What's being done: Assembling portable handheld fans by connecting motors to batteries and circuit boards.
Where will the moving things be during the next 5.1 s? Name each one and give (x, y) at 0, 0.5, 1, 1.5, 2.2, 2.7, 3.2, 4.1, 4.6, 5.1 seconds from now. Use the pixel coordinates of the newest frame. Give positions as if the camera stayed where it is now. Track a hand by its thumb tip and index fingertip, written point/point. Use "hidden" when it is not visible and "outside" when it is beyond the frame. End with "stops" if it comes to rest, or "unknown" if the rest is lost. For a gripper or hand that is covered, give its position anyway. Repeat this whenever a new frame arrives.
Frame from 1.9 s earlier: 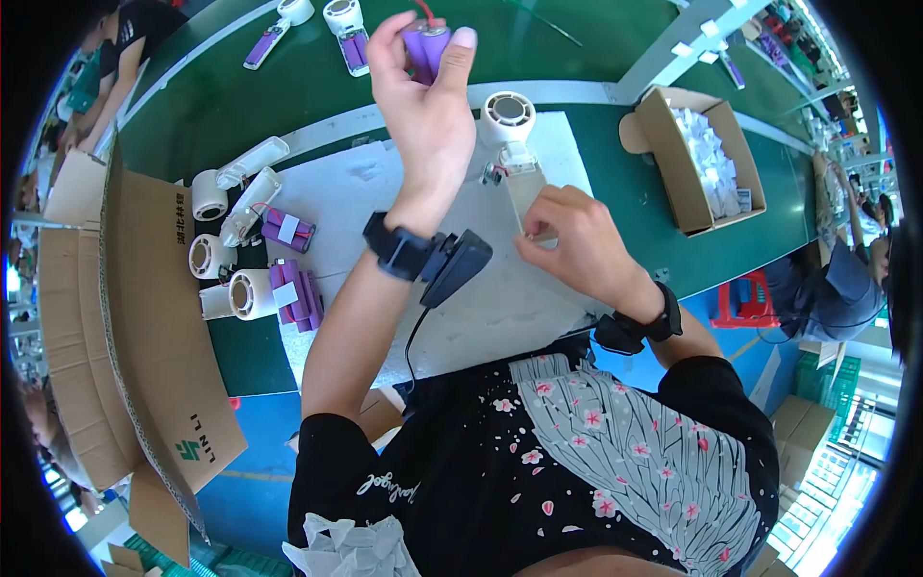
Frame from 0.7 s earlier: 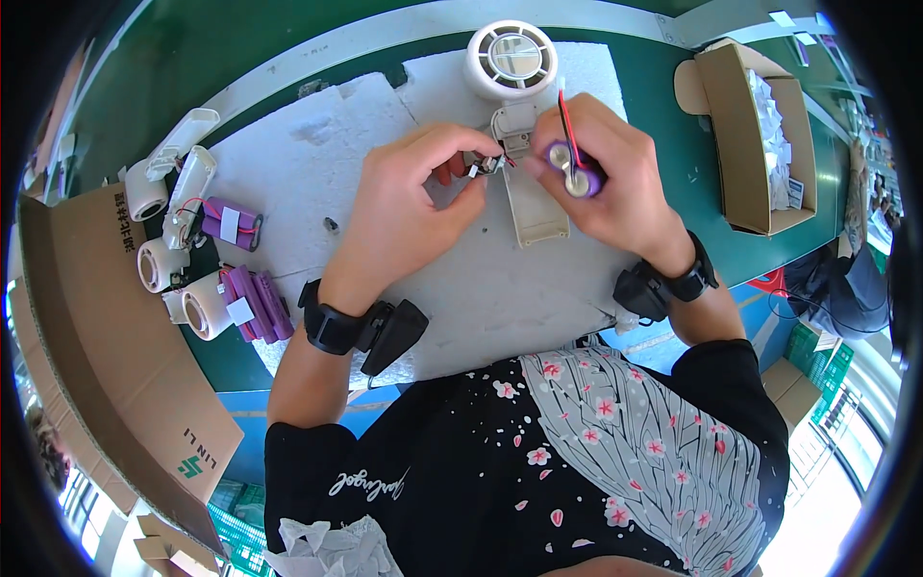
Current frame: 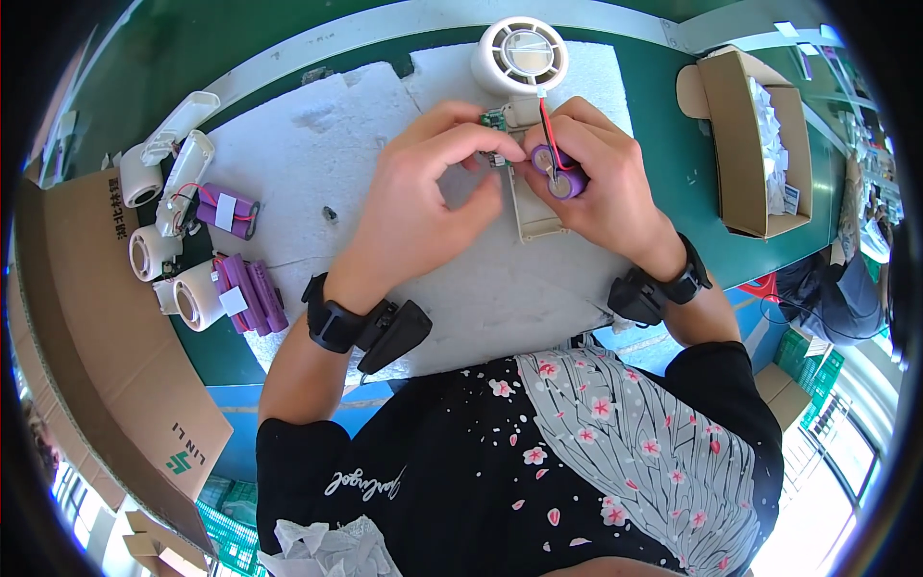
purple battery pack: (558, 172) (556, 182) (598, 179) (578, 183) (582, 179) (586, 173) (584, 177) (587, 178) (588, 167) (578, 172)
small green circuit board: (496, 127) (497, 138) (485, 147) (484, 141) (487, 143) (486, 140) (486, 137) (493, 138) (504, 137) (517, 143)
left hand: (482, 173)/(510, 153) (493, 175)/(507, 151) (511, 178)/(503, 157) (503, 163)/(504, 148) (486, 178)/(496, 126) unknown
right hand: (526, 171)/(530, 152) (520, 178)/(526, 157) (543, 172)/(539, 166) (531, 171)/(526, 155) (534, 176)/(522, 163) (536, 170)/(524, 156) (535, 172)/(525, 159) (535, 175)/(528, 162) (531, 170)/(520, 145) (522, 165)/(524, 121)

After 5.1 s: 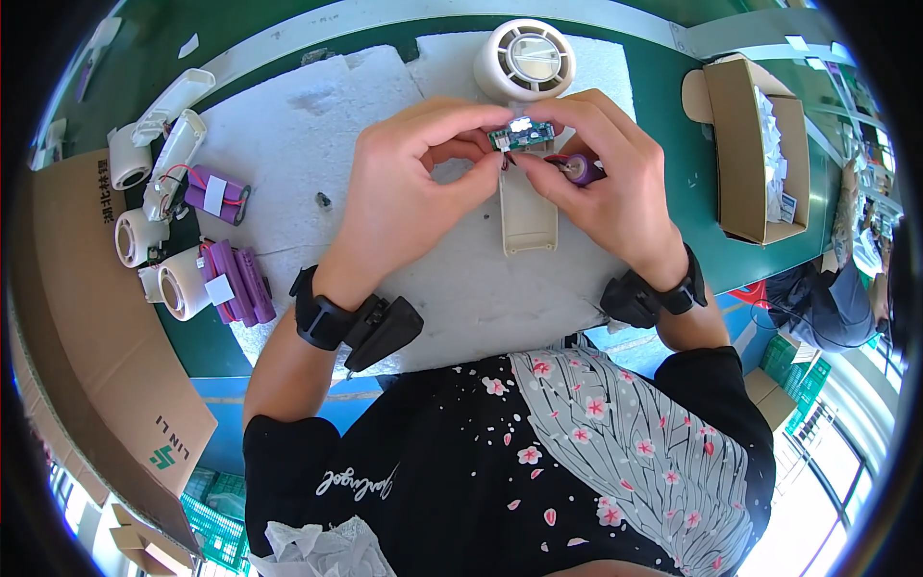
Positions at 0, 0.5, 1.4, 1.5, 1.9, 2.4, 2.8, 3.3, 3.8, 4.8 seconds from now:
left hand: (493, 161)/(512, 113) (493, 158)/(509, 124) (495, 152)/(507, 129) (494, 151)/(507, 128) (492, 153)/(506, 127) (496, 158)/(511, 131) (493, 156)/(506, 133) (505, 175)/(515, 130) (519, 176)/(527, 123) (517, 171)/(524, 117)
right hand: (525, 159)/(530, 114) (525, 155)/(530, 107) (524, 152)/(522, 107) (524, 152)/(522, 107) (524, 158)/(525, 110) (527, 158)/(523, 110) (525, 155)/(524, 109) (541, 152)/(543, 123) (541, 162)/(543, 137) (537, 151)/(543, 126)

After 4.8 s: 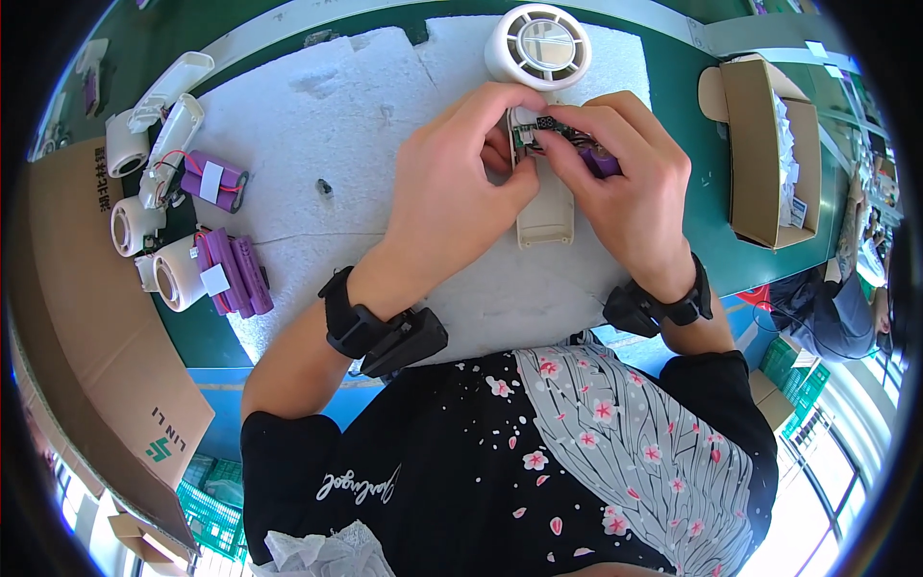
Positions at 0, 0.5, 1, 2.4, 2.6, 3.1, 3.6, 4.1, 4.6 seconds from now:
white handheld fan body: (538, 101) (546, 101) (519, 88) stops
purple battery pack: (600, 160) (607, 147) (606, 204) (568, 202) (553, 191) (549, 182) (550, 180) stops
small green circuit board: (549, 131) (545, 135) (522, 114) (537, 117) (536, 115) stops
left hand: (527, 160)/(537, 104) (520, 136)/(549, 118) (505, 132)/(537, 97) (521, 137)/(538, 105) (510, 135)/(531, 102) (507, 132)/(535, 102) (511, 134)/(530, 102) (505, 133)/(522, 100) (505, 131)/(520, 99)
right hand: (550, 140)/(557, 114) (554, 132)/(571, 114) (575, 177)/(550, 134) (590, 254)/(553, 142) (571, 238)/(541, 149) (575, 226)/(557, 170) (577, 224)/(565, 183) (571, 217)/(589, 192) (569, 219)/(594, 193)

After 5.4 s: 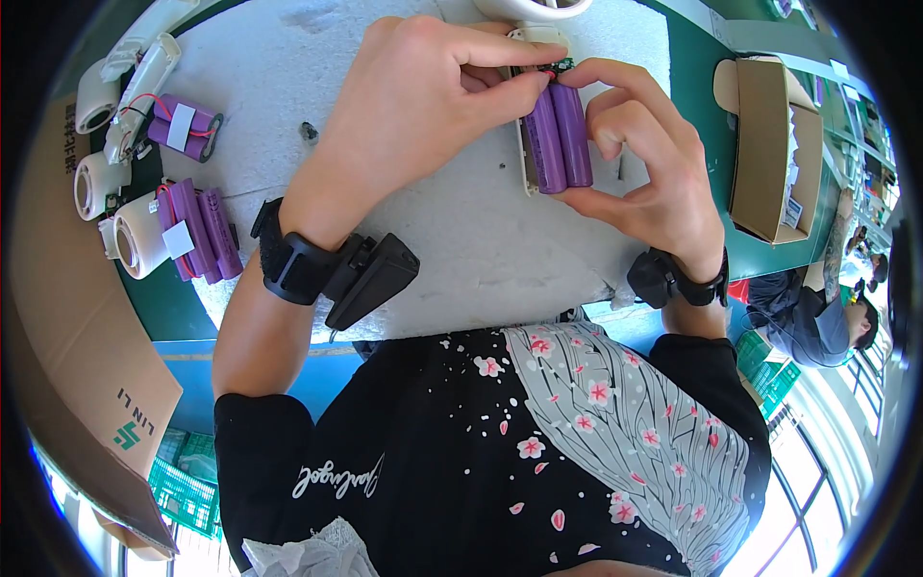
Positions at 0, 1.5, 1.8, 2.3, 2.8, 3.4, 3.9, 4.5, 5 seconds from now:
purple battery pack: (557, 138) (554, 141) (551, 140) (575, 163) (566, 175) (559, 145) (557, 139) (558, 138) (566, 141)
left hand: (519, 83)/(538, 54) (535, 123)/(579, 62) (540, 119)/(559, 49) (547, 97)/(572, 49) (535, 85)/(552, 50) (548, 81)/(568, 49) (581, 79)/(625, 49) (543, 84)/(566, 49) (543, 72)/(567, 54)
right hand: (571, 185)/(608, 156) (567, 185)/(599, 148) (570, 185)/(600, 153) (583, 213)/(624, 146) (583, 223)/(605, 164) (583, 186)/(565, 127) (574, 183)/(561, 123) (572, 184)/(591, 158) (580, 184)/(601, 146)

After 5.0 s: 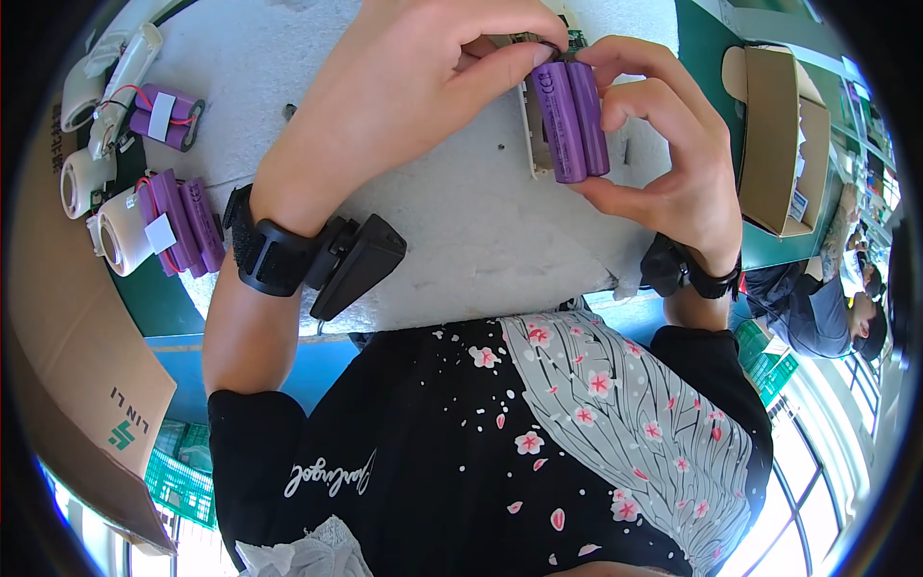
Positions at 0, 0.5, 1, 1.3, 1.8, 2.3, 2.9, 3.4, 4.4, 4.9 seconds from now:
purple battery pack: (571, 121) (579, 118) (575, 118) (572, 134) (625, 158) (625, 153) (631, 133) (575, 147) (559, 126) (561, 118)
left hand: (548, 47)/(574, 28) (562, 72)/(580, 48) (549, 30)/(572, 13) (550, 36)/(569, 16) (566, 47)/(597, 27) (555, 64)/(600, 34) (546, 66)/(569, 19) (547, 57)/(572, 22) (550, 60)/(577, 31) (546, 57)/(566, 23)
right hand: (585, 167)/(609, 127) (589, 175)/(610, 121) (591, 171)/(600, 111) (594, 184)/(598, 121) (633, 227)/(635, 88) (649, 233)/(620, 71) (658, 214)/(632, 43) (589, 205)/(583, 95) (574, 173)/(568, 88) (580, 169)/(567, 105)

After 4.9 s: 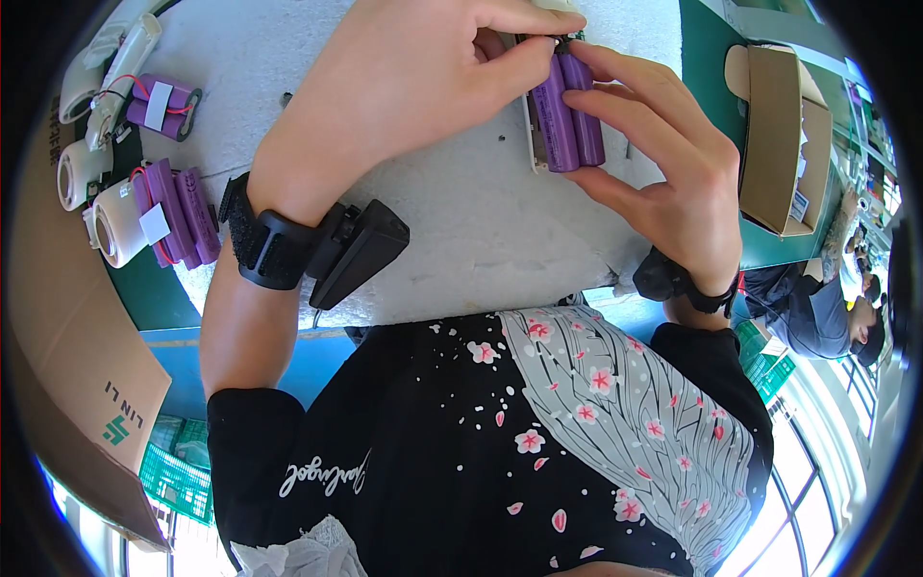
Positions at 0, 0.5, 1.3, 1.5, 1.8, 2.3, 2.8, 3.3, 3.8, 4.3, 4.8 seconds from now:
white handheld fan body: (554, 10) (552, 11) (551, 7) (564, 24) (552, 27) outside hidden hidden hidden hidden hidden
purple battery pack: (567, 111) (565, 110) (560, 95) (571, 133) (561, 127) (585, 29) hidden hidden hidden hidden hidden
small green circuit board: (555, 39) (549, 37) (539, 40) (545, 48) (553, 60) hidden hidden hidden hidden hidden hidden
white handheld fan body: hidden hidden hidden hidden hidden hidden hidden hidden (241, 218) (180, 383) (547, 7)
purple battery pack with white label: (156, 219) (156, 219) (156, 219) (156, 219) (156, 219) (156, 219) (156, 219) (156, 219) (156, 219) (102, 263) (659, 119)
left hand: (552, 48)/(573, 16) (544, 67)/(568, 15) (542, 94)/(562, 33) (549, 116)/(572, 45) (541, 120)/(573, 42) (546, 65)/outside (541, 26)/outside outside (547, 26)/outside (564, 49)/outside (550, 70)/(542, 18)
right hand: (584, 163)/(572, 98) (577, 161)/(582, 114) (559, 126)/(566, 49) (557, 87)/(571, 61) (570, 123)/(576, 89) (580, 69)/outside unknown

